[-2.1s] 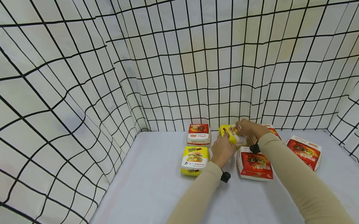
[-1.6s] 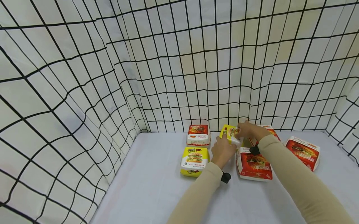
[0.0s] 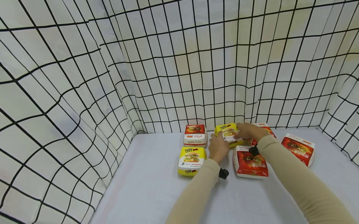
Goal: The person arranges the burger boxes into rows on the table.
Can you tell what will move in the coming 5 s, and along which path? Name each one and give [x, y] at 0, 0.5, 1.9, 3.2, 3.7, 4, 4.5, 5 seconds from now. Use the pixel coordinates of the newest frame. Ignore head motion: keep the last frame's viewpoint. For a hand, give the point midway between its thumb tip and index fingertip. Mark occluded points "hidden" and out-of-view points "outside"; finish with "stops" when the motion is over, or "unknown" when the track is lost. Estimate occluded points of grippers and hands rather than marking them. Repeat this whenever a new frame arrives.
red and white burger box: [250, 162] [250, 162] [250, 162] [251, 162] [245, 163] [243, 164] stops
left hand: [217, 136] [216, 135] [217, 133] [236, 156] [231, 160] [230, 160] [229, 160] [226, 159]
right hand: [227, 131] [227, 133] [231, 129] [248, 150] [242, 152] [242, 152] [242, 154] [244, 157]

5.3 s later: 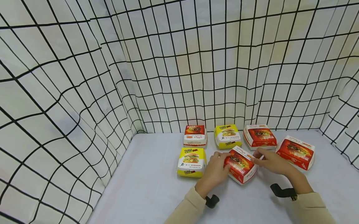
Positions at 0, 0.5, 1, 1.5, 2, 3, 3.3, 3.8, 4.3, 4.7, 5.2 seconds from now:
right hand: [244, 159] [244, 161] [243, 154] [239, 154] [239, 154] [240, 154] [240, 155] [240, 157] [242, 158] [241, 153] [239, 154]

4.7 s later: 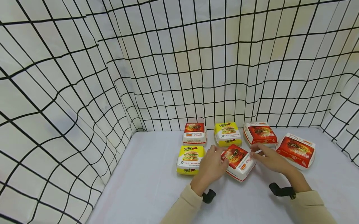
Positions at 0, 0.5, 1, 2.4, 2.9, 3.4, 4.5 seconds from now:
right hand: [241, 151] [238, 152] [238, 154] [238, 157] [237, 157] [237, 157] [248, 149]

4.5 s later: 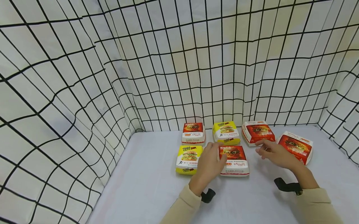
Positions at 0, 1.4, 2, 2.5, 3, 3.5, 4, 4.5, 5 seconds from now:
left hand: [218, 149] [247, 127] [249, 134] [248, 136] [246, 133] [245, 134] [245, 134] [247, 132] [249, 137]
right hand: [246, 148] [256, 122] [254, 122] [252, 124] [255, 124] [259, 126] [263, 128] [266, 129] [263, 130]

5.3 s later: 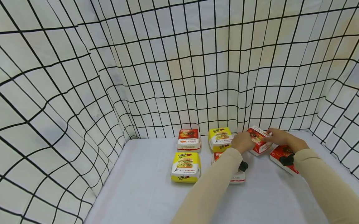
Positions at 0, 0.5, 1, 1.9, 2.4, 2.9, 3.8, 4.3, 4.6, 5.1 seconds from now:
right hand: [257, 136] [257, 138] [258, 140] [257, 132] [251, 130] [251, 131] [255, 133] [256, 135] [256, 137] [257, 139]

